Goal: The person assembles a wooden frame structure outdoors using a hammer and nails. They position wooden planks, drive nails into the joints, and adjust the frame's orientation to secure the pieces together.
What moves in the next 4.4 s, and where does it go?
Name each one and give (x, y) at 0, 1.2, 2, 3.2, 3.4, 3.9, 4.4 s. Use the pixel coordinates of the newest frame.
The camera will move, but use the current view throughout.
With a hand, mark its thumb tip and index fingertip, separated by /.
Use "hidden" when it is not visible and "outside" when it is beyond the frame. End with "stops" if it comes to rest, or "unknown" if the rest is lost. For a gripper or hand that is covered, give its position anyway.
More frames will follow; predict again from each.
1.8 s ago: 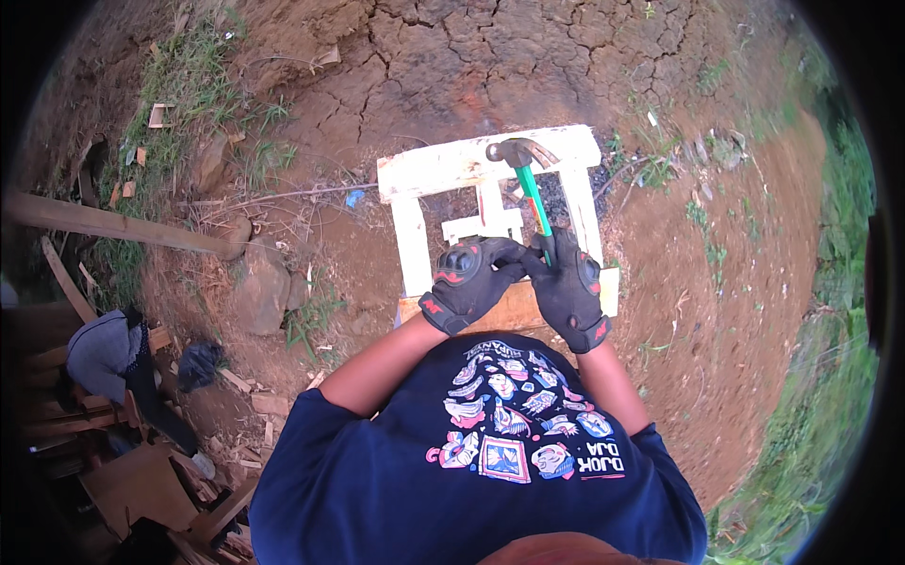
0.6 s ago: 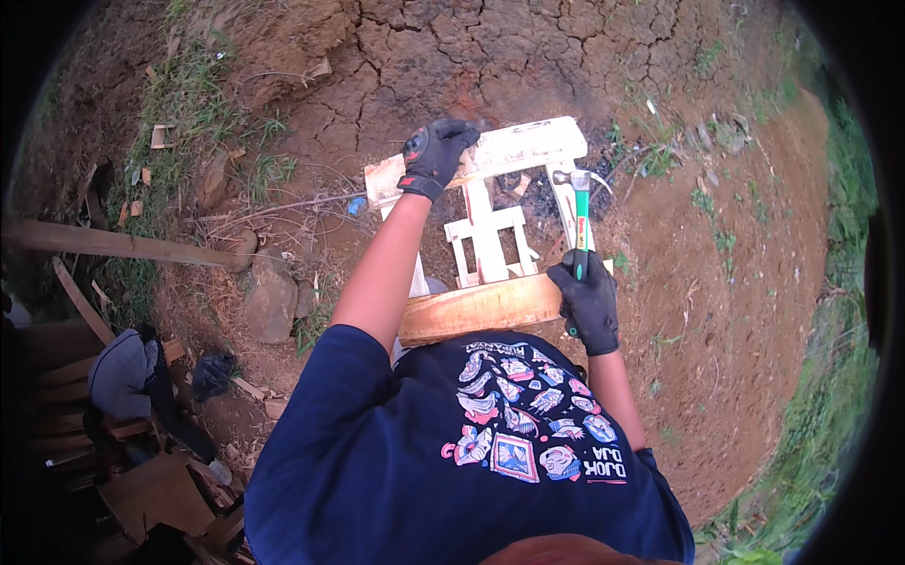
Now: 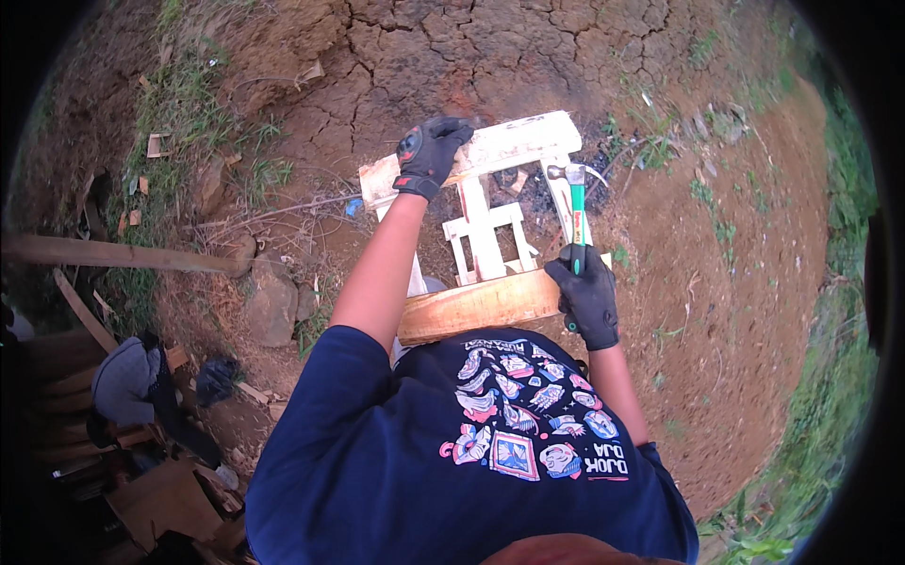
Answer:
green-handled claw hammer: (578, 209) (629, 274) (616, 260) (569, 235) stops
wooden frame structure: (481, 229) (442, 233) (451, 229) (472, 234) stops
left hand: (467, 131)/(462, 125) (397, 109)/(398, 108) (406, 117)/(405, 116) (465, 137)/(459, 129) stops
right hand: (551, 266)/(565, 261) (585, 297)/(593, 297) (574, 302)/(594, 289) (556, 278)/(560, 280) stops

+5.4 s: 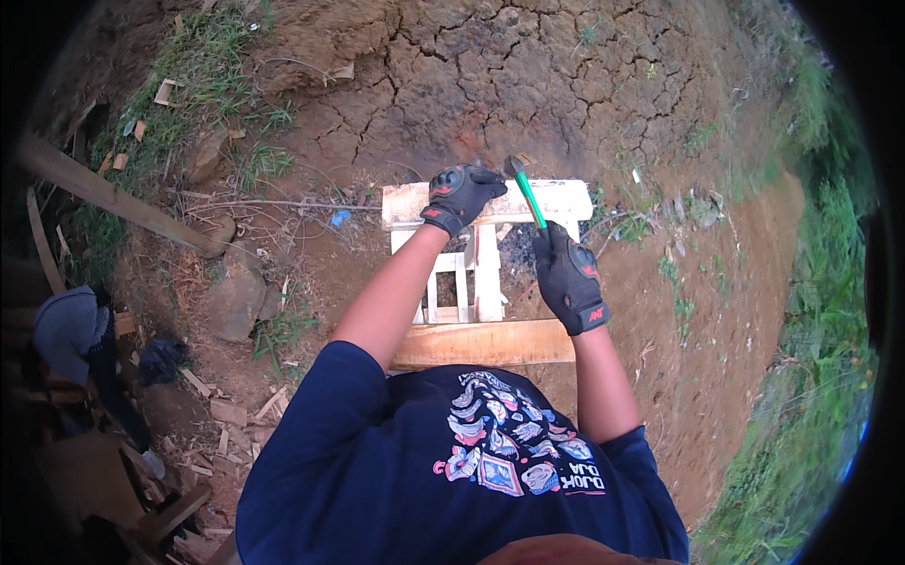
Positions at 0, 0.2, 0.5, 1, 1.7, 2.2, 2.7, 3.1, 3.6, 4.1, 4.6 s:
green-handled claw hammer: (529, 195) (536, 182) (546, 174) (527, 200) (526, 199) (526, 193) (569, 163) (542, 182) (585, 219) (602, 247) (587, 212)
wooden frame structure: (485, 268) (485, 269) (486, 267) (483, 268) (487, 272) (484, 272) (483, 269) (484, 271) (488, 273) (488, 274) (453, 278)
left hand: (503, 190)/(497, 183) (502, 191)/(496, 182) (501, 192)/(495, 184) (479, 173)/(472, 174) (474, 172)/(463, 186) (471, 172)/(461, 186) (470, 174)/(460, 188) (470, 174)/(460, 187) (441, 175)/(431, 164) (398, 275)/(398, 281) (378, 282)/(370, 282)
right hand: (542, 240)/(546, 228) (545, 239)/(548, 225) (545, 238)/(551, 222) (540, 243)/(545, 234) (539, 245)/(543, 235) (538, 244)/(542, 245) (547, 230)/(554, 225) (536, 241)/(543, 242) (572, 267)/(580, 273) (590, 270)/(586, 273) (588, 251)/(573, 243)

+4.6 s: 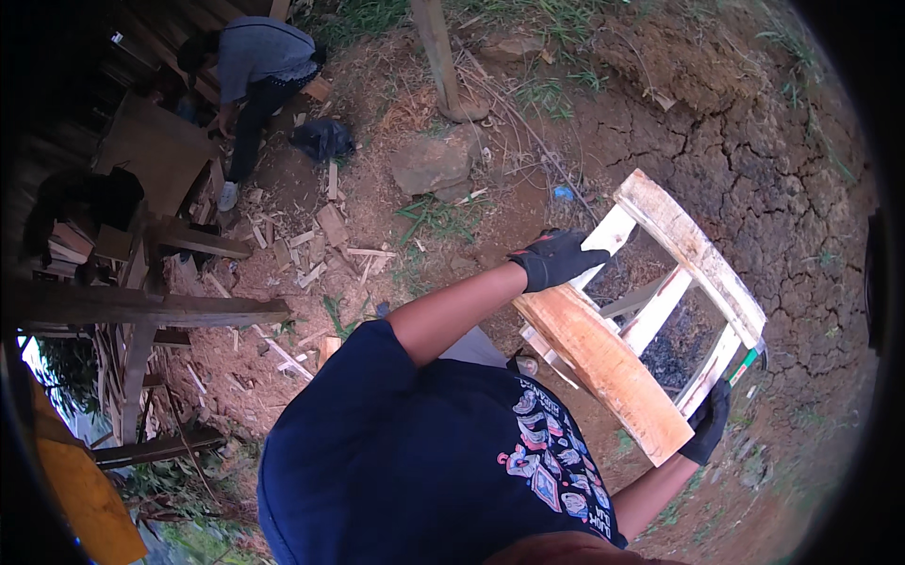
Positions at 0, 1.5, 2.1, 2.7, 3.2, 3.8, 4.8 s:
green-handled claw hammer: (742, 367) (540, 155) (520, 164) (559, 177) (633, 376) (623, 438) (647, 424)
wooden frame structure: (643, 314) (397, 216) (390, 224) (406, 220) (492, 276) (587, 309) (651, 293)
left hand: (608, 259)/(589, 254) (318, 217)/(319, 218) (305, 229)/(307, 228) (334, 220)/(333, 213) (425, 221)/(435, 202) (579, 236)/(586, 222) (668, 231)/(668, 220)
right hand: (720, 392)/(714, 378) (516, 202)/(531, 200) (487, 212)/(503, 214) (531, 224)/(544, 216) (575, 386)/(587, 387) (586, 407)/(580, 421) (631, 378)/(619, 399)

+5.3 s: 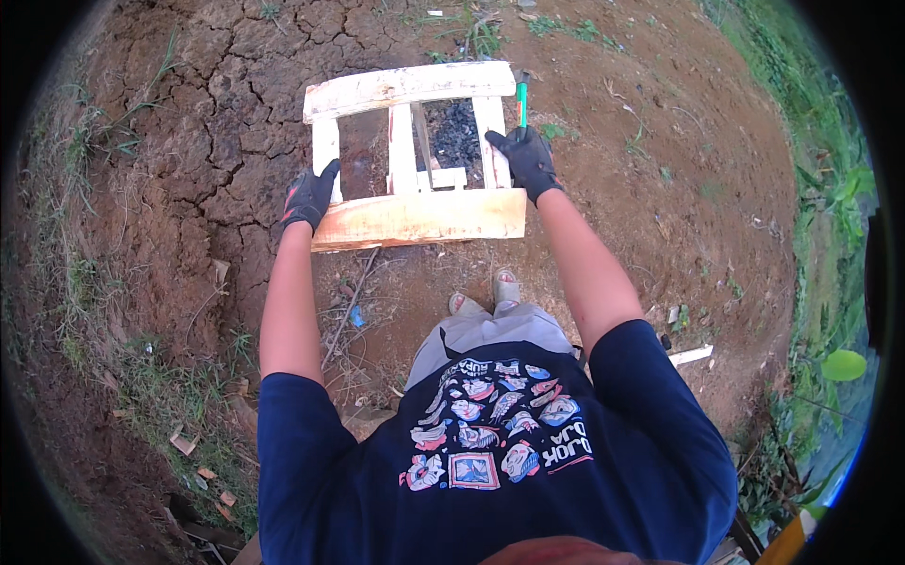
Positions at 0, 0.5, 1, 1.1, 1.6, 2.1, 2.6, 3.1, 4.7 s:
green-handled claw hammer: (522, 106) (516, 107) (649, 252) (658, 302) (609, 476) outside outside outside (173, 551)
wooden frame structure: (407, 155) (404, 151) (532, 192) (562, 215) (632, 312) (583, 494) outside outside outside
left hand: (336, 161)/(314, 173) (310, 157)/(308, 165) (432, 99)/(428, 100) (487, 103)/(478, 107) (673, 143)/(664, 144) (715, 414)/(716, 411) outside outside outside
right hand: (487, 136)/(508, 148) (474, 140)/(494, 150) (594, 251)/(598, 268) (610, 289)/(609, 305) (589, 408)/(570, 432) (489, 522)/(460, 525) outside (195, 562)/(195, 551) (201, 561)/(198, 542)

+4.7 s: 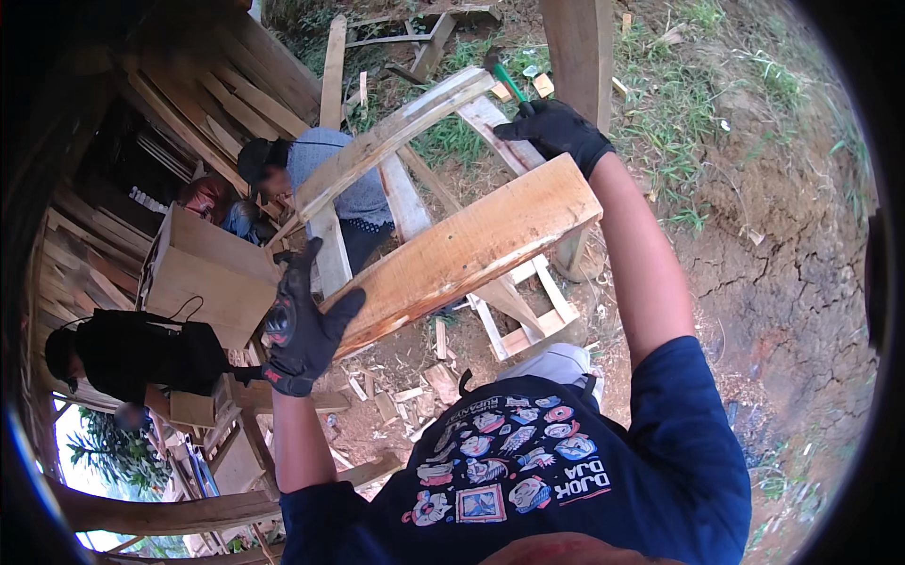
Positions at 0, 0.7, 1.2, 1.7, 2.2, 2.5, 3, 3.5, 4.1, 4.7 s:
green-handled claw hammer: (509, 85) (530, 149) (523, 161) (514, 175) (579, 114) (652, 305) (603, 364) (561, 259) (547, 281) (537, 280)
wooden frame structure: (431, 219) (435, 228) (482, 246) (524, 318) (605, 390) (648, 481) (630, 461) (609, 453) stops
left hand: (366, 303)/(321, 246) (384, 320)/(368, 269) (483, 361)/(454, 303) (510, 434)/(502, 387) (596, 505)/(560, 465) (551, 522)/(505, 492) outside outside outside outside
right hand: (497, 132)/(519, 136) (529, 173)/(530, 182) (498, 229)/(498, 238) (501, 139)/(491, 156) (595, 148)/(577, 175) (655, 363)/(637, 388) (622, 378)/(619, 385) (556, 276)/(560, 282) (530, 302)/(534, 307) (528, 303)/(528, 315)

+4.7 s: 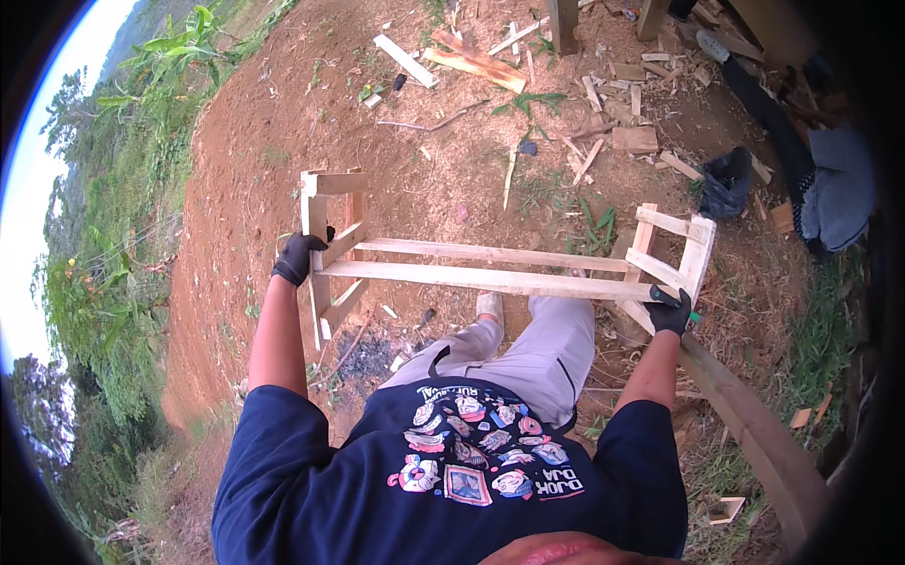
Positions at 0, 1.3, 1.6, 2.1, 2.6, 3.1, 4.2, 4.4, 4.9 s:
green-handled claw hammer: (693, 315) (633, 37) outside (593, 43) (515, 98) (512, 103) (671, 175) (666, 207) (663, 251)
wooden frame structure: (495, 271) (463, 161) (491, 70) (533, 32) (488, 39) (497, 52) (471, 30) (473, 34) (496, 52)
left hand: (320, 242)/(330, 231) (332, 224)/(340, 216) (321, 223)/(335, 207) (437, 112)/(402, 72) (463, 97)/(448, 55) (469, 53)/(449, 73) (536, 43)/(529, 24) (539, 43)/(529, 26) (537, 30)/(508, 26)
right hand: (683, 289)/(670, 279) (573, 36)/(564, 36) (517, 26)/(526, 22) (560, 65)/(566, 62) (508, 105)/(501, 90) (517, 114)/(515, 103) (657, 182)/(664, 197) (658, 216)/(666, 229) (670, 339)/(675, 323)

